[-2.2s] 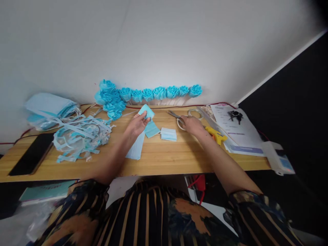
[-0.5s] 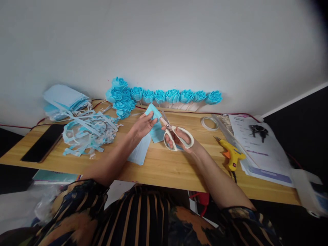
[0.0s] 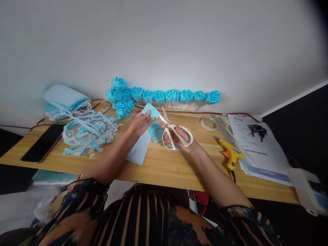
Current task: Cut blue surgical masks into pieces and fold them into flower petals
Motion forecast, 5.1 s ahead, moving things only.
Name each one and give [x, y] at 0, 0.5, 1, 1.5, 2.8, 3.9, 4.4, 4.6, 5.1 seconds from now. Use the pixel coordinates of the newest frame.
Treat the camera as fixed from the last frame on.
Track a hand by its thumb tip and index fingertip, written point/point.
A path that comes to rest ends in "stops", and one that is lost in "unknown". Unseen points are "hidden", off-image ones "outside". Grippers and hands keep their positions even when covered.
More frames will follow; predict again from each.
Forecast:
left hand: [152, 111]/[149, 111] [156, 113]/[154, 113] [156, 113]/[154, 113] [156, 113]/[154, 113] [155, 112]/[154, 111] [156, 112]/[155, 113] stops

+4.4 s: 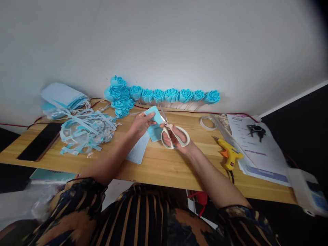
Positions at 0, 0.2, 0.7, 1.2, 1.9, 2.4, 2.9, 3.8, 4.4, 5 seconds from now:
white-handled scissors: [169, 128] [169, 128] [169, 129] [168, 129] [168, 130] [169, 128] [169, 129] [169, 128] [170, 129] [191, 121]
left hand: [157, 112]/[156, 113] [157, 113]/[156, 113] [156, 112]/[155, 113] [155, 111]/[155, 113] [155, 112]/[155, 114] [157, 115]/[157, 117] [157, 114]/[157, 117] [161, 118]/[161, 122] [159, 117]/[159, 119] [160, 117]/[158, 118]
right hand: [172, 125]/[161, 127] [171, 125]/[161, 127] [171, 125]/[162, 128] [171, 126]/[161, 129] [171, 127]/[160, 129] [172, 125]/[161, 127] [171, 126]/[161, 128] [173, 125]/[161, 128] [173, 125]/[162, 127] [189, 125]/[190, 116]

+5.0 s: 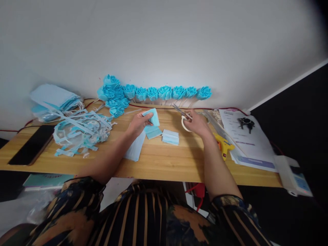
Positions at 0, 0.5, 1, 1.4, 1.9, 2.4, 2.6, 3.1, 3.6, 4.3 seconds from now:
white-handled scissors: [184, 116] [190, 127] stops
folded blue mask piece: [151, 117] [159, 120] [166, 115] [160, 119] [161, 118] [158, 117] [162, 120] [163, 122] [165, 122] [163, 125]
left hand: [155, 114]/[153, 115] [159, 117]/[159, 118] [158, 115]/[157, 119] [156, 111]/[163, 118] [159, 116]/[162, 117] [156, 114]/[160, 115] [159, 116]/[163, 118] [163, 122]/[163, 114] [162, 119]/[164, 116] [164, 121]/[164, 110]
right hand: [183, 121]/[184, 112] [163, 124]/[163, 123] [168, 118]/[173, 123] [162, 125]/[161, 123] [167, 117]/[169, 114] [179, 112]/[179, 114] [172, 117]/[170, 117] [171, 119]/[167, 115] [173, 116]/[172, 118] [166, 121]/[164, 119]

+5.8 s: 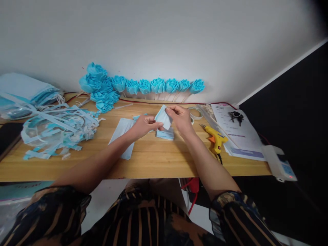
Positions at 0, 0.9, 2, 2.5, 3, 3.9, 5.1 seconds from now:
folded blue mask piece: [163, 118] [178, 124] [175, 120] [166, 130] hidden hidden hidden
stack of cut mask pieces: [165, 134] [165, 134] [165, 134] [165, 134] [166, 134] [166, 130] [166, 125]
left hand: [164, 124]/[160, 129] [163, 147]/[163, 147] [161, 157]/[163, 148] [160, 157]/[162, 148] [163, 145]/[159, 144] [164, 133]/[166, 119] [170, 128]/[165, 125]
right hand: [166, 108]/[165, 111] [176, 119]/[176, 121] [176, 115]/[177, 116] [163, 128]/[165, 130] [163, 130]/[164, 128] [167, 134]/[167, 124] [171, 130]/[175, 127]

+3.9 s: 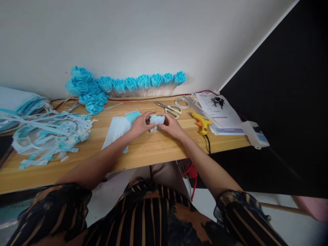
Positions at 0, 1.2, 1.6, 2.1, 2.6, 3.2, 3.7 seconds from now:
left hand: [155, 124]/[156, 112] [159, 118]/[155, 117] [161, 121]/[157, 119] [160, 120]/[157, 121] [159, 118]/[156, 120] [152, 114]/[151, 122] [158, 135]/[160, 128]
right hand: [158, 125]/[157, 116] [160, 119]/[164, 116] [162, 118]/[164, 119] [163, 117]/[165, 119] [160, 120]/[161, 117] [158, 118]/[159, 118] [160, 114]/[157, 112]

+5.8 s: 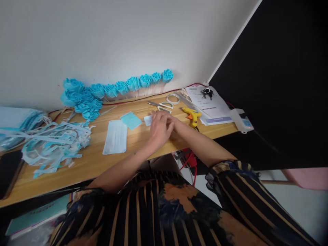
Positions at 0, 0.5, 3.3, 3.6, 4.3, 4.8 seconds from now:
blue and white mask piece: [131, 120] [131, 120] [129, 108] [133, 107] [130, 105] [134, 102]
left hand: [170, 122]/[171, 121] [177, 135]/[179, 134] [148, 174]/[152, 170] [129, 152]/[136, 147] [127, 103]/[126, 102] [122, 98]/[122, 107]

